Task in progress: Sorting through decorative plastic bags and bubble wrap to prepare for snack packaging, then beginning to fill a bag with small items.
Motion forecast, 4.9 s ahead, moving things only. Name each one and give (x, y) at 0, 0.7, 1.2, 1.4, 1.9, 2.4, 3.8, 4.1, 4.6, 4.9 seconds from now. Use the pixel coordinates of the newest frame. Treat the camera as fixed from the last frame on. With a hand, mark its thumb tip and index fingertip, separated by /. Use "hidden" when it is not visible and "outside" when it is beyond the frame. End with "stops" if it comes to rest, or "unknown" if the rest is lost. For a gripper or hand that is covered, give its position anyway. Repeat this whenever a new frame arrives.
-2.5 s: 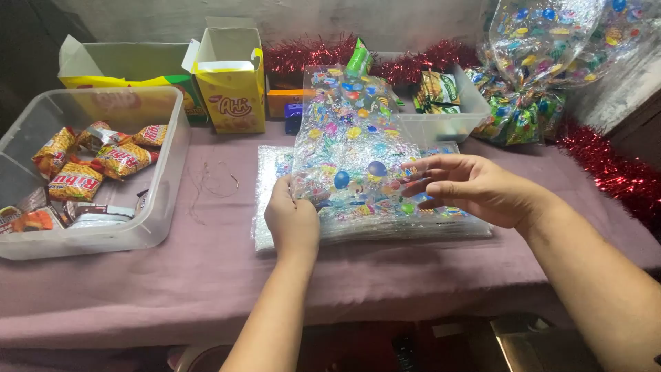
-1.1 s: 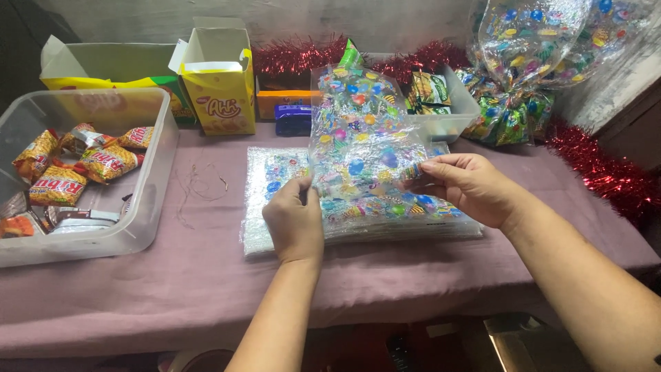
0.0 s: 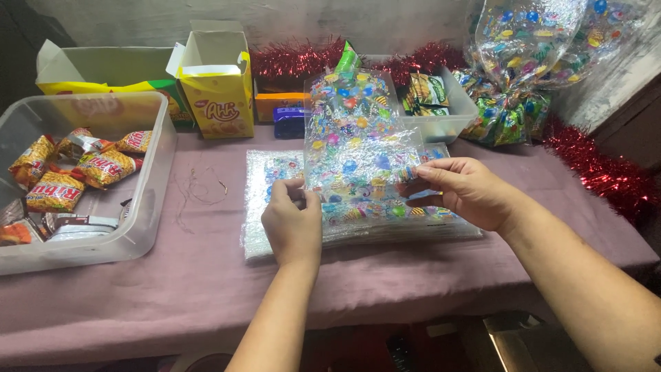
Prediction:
clear plastic bag with colorful balloon print: (359, 139) (353, 138) (344, 131) (339, 131) (335, 132) (339, 136) (347, 134) (343, 133) (349, 139) (338, 137)
left hand: (306, 195)/(301, 186) (303, 197)/(298, 191) (298, 189)/(294, 185) (292, 190)/(288, 186) (289, 192)/(284, 187) (293, 196)/(289, 192) (300, 195)/(296, 192) (299, 187)/(298, 184) (302, 195)/(299, 194) (298, 197)/(297, 193)
right hand: (418, 171)/(407, 178) (412, 174)/(403, 179) (408, 169)/(398, 174) (403, 170)/(394, 174) (399, 168)/(388, 172) (402, 174)/(394, 179) (411, 174)/(403, 178) (406, 169)/(396, 176) (402, 171)/(401, 176) (396, 163)/(396, 166)

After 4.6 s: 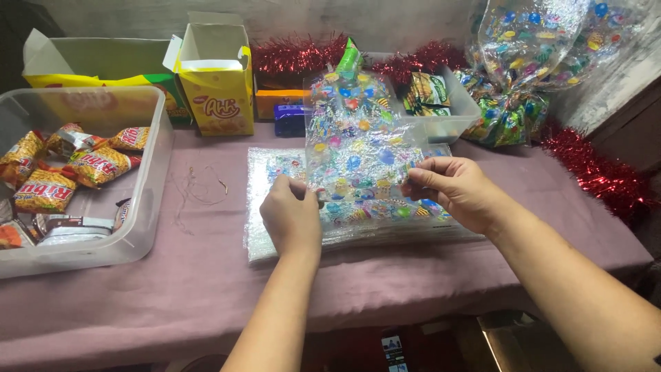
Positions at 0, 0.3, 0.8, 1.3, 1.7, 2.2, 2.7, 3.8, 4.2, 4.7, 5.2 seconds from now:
left hand: (307, 196)/(304, 195) (303, 199)/(302, 194) (318, 199)/(310, 193) (328, 200)/(316, 199) (318, 199)/(304, 192) (320, 206)/(306, 177) (324, 212)/(306, 180) (321, 211)/(305, 179) (320, 205)/(303, 172) (320, 207)/(309, 173) (323, 216)/(310, 180)
right hand: (410, 173)/(409, 178) (404, 164)/(403, 168) (423, 172)/(426, 163) (403, 209)/(399, 167) (402, 181)/(399, 167) (417, 167)/(403, 162) (416, 178)/(406, 167) (414, 184)/(405, 173) (412, 179)/(403, 168) (421, 179)/(409, 170) (427, 188)/(414, 179)

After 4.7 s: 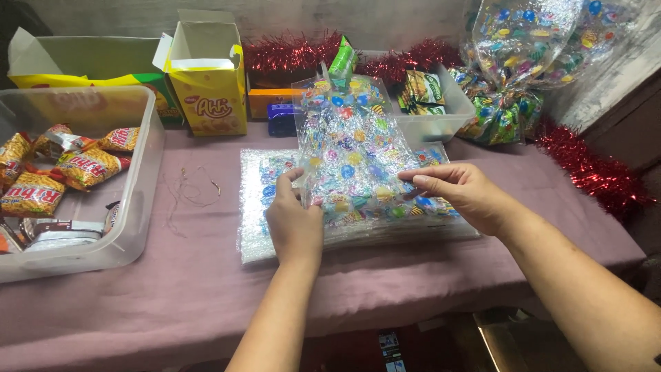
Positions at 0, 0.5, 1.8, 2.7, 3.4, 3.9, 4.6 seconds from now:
clear plastic bag with colorful balloon print: (349, 143) (351, 153) (344, 155) stops
left hand: (313, 209)/(301, 174) (316, 218)/(302, 182) (310, 221)/(295, 184) (310, 221)/(293, 185) (310, 221)/(293, 185) (311, 215)/(281, 185) (310, 213)/(300, 210)
right hand: (414, 180)/(403, 170) (420, 189)/(407, 180) (414, 193)/(401, 183) stops

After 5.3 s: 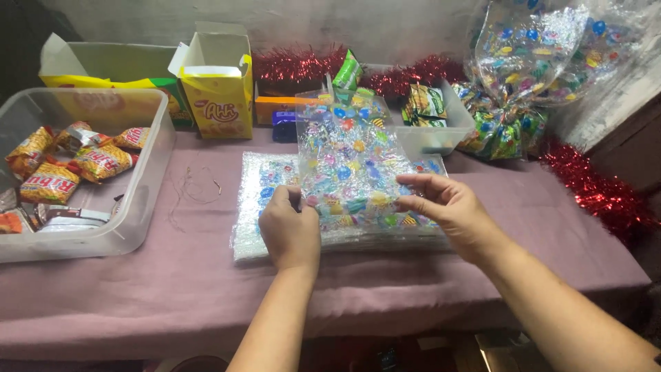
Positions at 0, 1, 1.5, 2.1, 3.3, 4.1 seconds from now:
clear plastic bag with colorful balloon print: (348, 157) (367, 156) (361, 155) (370, 147) (374, 145) (381, 144)
left hand: (303, 203)/(302, 198) (318, 211)/(308, 194) (315, 209)/(309, 199) (332, 196)/(318, 186) (320, 194)/(313, 186) (318, 195)/(311, 178)
right hand: (401, 202)/(399, 176) (415, 181)/(409, 183) (423, 162)/(420, 163) (425, 166)/(423, 165) (423, 176)/(433, 165) (431, 166)/(441, 160)

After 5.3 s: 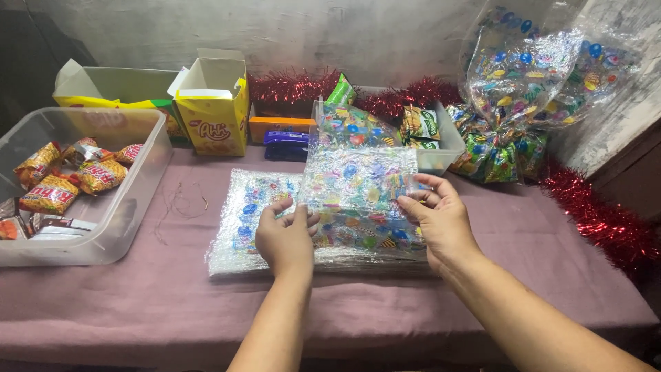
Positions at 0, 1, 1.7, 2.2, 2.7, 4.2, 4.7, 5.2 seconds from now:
clear plastic bag with colorful balloon print: (359, 163) (380, 99) (344, 165) (355, 161) (357, 165) (379, 163) (379, 171) (377, 180)
left hand: (304, 208)/(292, 205) (334, 155)/(347, 170) (310, 201)/(297, 199) (346, 211)/(322, 194) (333, 216)/(324, 199) (332, 214)/(311, 194) (323, 165)/(342, 201) (344, 209)/(342, 214)
right hand: (398, 198)/(414, 178) (412, 155)/(390, 136) (396, 208)/(401, 175) (416, 193)/(431, 165) (421, 195)/(422, 188) (442, 199)/(446, 188) (439, 209)/(429, 193) (441, 205)/(439, 203)

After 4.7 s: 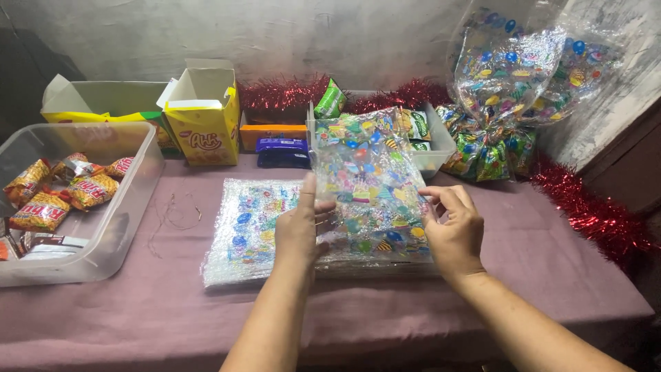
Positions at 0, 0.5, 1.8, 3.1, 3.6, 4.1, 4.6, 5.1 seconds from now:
clear plastic bag with colorful balloon print: (370, 176) (368, 184) (390, 145) (356, 167) (359, 165) (358, 164) (356, 158) (365, 161)
left hand: (313, 172)/(334, 207) (336, 215)/(335, 219) (342, 189)/(349, 192) (309, 216)/(311, 203) (323, 217)/(308, 207) (313, 211)/(310, 214) (312, 212)/(306, 206) (322, 219)/(318, 213)
right hand: (431, 210)/(420, 195) (433, 206)/(431, 204) (400, 178)/(425, 185) (403, 203)/(404, 205) (413, 200)/(410, 204) (401, 205)/(393, 201) (407, 186)/(405, 193) (412, 196)/(435, 170)

